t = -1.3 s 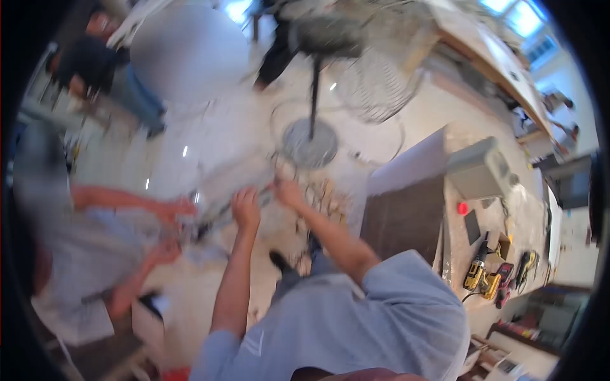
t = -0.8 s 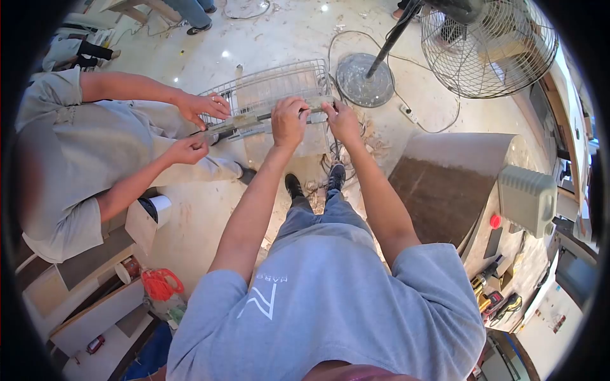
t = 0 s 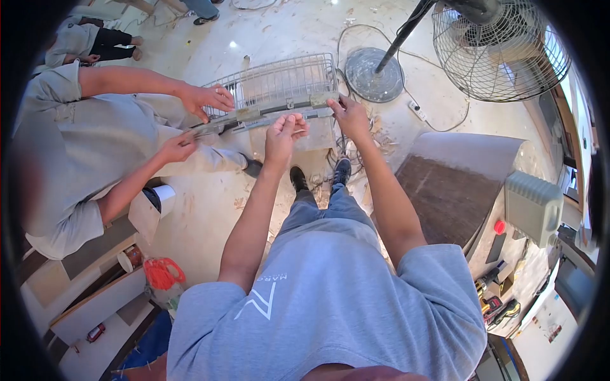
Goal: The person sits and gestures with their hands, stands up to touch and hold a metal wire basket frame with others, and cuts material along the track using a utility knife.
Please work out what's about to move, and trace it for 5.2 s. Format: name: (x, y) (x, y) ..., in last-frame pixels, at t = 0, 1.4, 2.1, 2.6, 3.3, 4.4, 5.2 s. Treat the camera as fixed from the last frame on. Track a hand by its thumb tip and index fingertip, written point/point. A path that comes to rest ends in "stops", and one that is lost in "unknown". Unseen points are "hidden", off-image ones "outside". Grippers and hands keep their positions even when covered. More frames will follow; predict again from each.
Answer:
left hand: (292, 115)/(300, 119) (269, 121)/(248, 105) (274, 127)/(250, 108) (310, 113)/(304, 94) (317, 108)/(314, 92) stops

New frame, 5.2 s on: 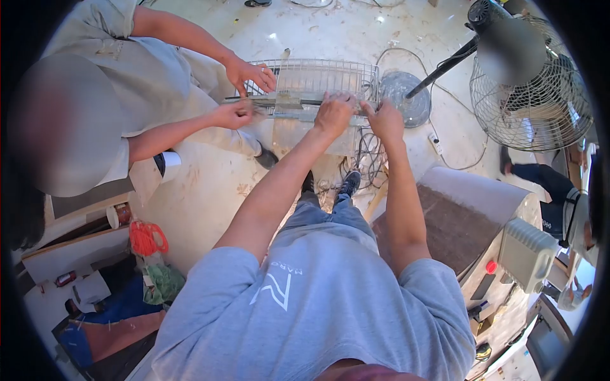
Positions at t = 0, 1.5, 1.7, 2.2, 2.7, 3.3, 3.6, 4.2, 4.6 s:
right hand: (364, 102)/(381, 111) (375, 103)/(377, 109) (376, 105)/(378, 108) (366, 108)/(377, 102) (368, 105)/(372, 101) (373, 100)/(372, 100) (372, 105)/(372, 101) (542, 227)/(532, 202) (363, 120)/(368, 98)

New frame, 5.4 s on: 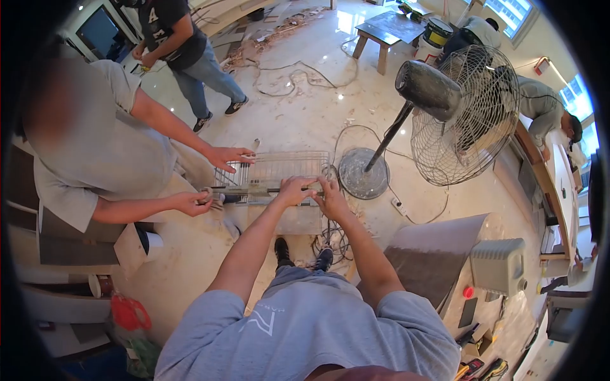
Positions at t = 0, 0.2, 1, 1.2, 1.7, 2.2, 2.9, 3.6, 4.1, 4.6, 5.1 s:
metal wire basket with slide rails: (274, 178) (274, 178) (274, 178) (273, 177) (277, 176) (287, 179) (282, 177) (272, 179) stops
right hand: (315, 197)/(321, 177) (315, 193)/(319, 177) (318, 191)/(319, 177) (319, 192)/(320, 177) (324, 192)/(322, 175) (323, 195)/(329, 180) (327, 192)/(327, 179) (319, 194)/(325, 188) (319, 192)/(326, 187) (327, 192)/(327, 180) (357, 230)/(353, 230)

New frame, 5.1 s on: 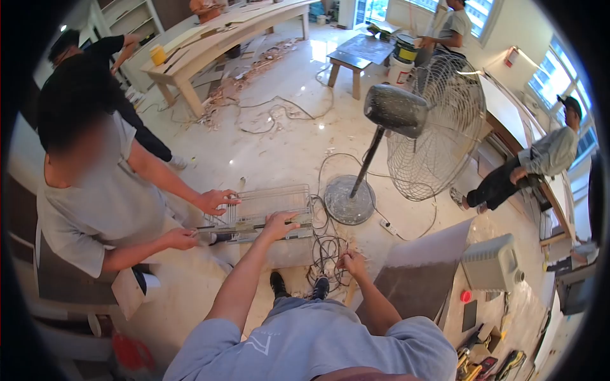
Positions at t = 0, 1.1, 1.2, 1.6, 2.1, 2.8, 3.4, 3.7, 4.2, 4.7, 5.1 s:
right hand: (345, 255)/(341, 256) (323, 250)/(321, 251) (323, 252)/(320, 253) (327, 253)/(324, 256) (322, 258)/(321, 257) (327, 255)/(324, 259) (319, 230)/(319, 223) (312, 226)/(313, 222) (314, 225)/(313, 224) (312, 221)/(315, 213) (311, 223)/(312, 212)

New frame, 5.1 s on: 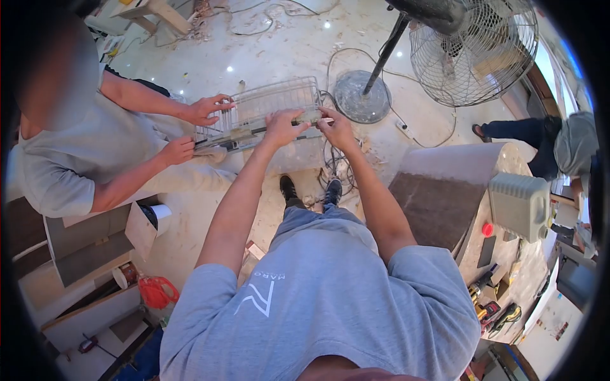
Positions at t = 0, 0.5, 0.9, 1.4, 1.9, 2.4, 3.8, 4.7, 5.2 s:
left hand: (309, 126)/(303, 111) (309, 123)/(311, 108) (315, 113)/(311, 109) (326, 124)/(321, 113) (327, 127)/(324, 118) (275, 158)/(263, 144) (266, 150)/(242, 129) (265, 163)/(252, 143) (274, 270)/(269, 263)
right hand: (320, 120)/(321, 108) (321, 119)/(321, 108) (320, 120)/(321, 108) (317, 123)/(322, 116) (321, 120)/(326, 115) (306, 152)/(304, 123) (312, 147)/(316, 113) (304, 198)/(307, 195) (376, 230)/(380, 230)

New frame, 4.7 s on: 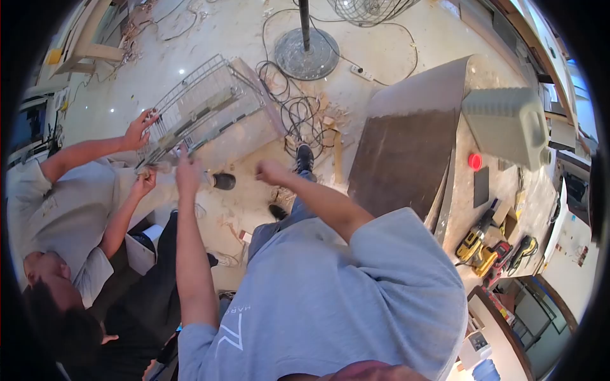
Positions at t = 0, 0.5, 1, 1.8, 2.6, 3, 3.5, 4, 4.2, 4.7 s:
yellow and black utility knife: hidden hidden hidden hidden (544, 247) (338, 243) (253, 229) (262, 171) (259, 146) (256, 124)
left hand: (199, 160)/(183, 145) (260, 257)/(254, 251) (270, 265)/(266, 267) (352, 231)/(347, 232) (354, 243)/(351, 244) (329, 243)/(335, 227) (239, 225)/(248, 211) (253, 163)/(264, 161) (241, 144)/(250, 138) (218, 118)/(202, 114)
right hand: (256, 178)/(259, 175) (349, 189)/(353, 188) (318, 253)/(322, 242) (509, 233)/(509, 232) (539, 252)/(543, 240) (342, 256)/(337, 239) (263, 237)/(258, 233) (260, 159)/(259, 176) (260, 141)/(262, 150) (245, 119)/(248, 115)

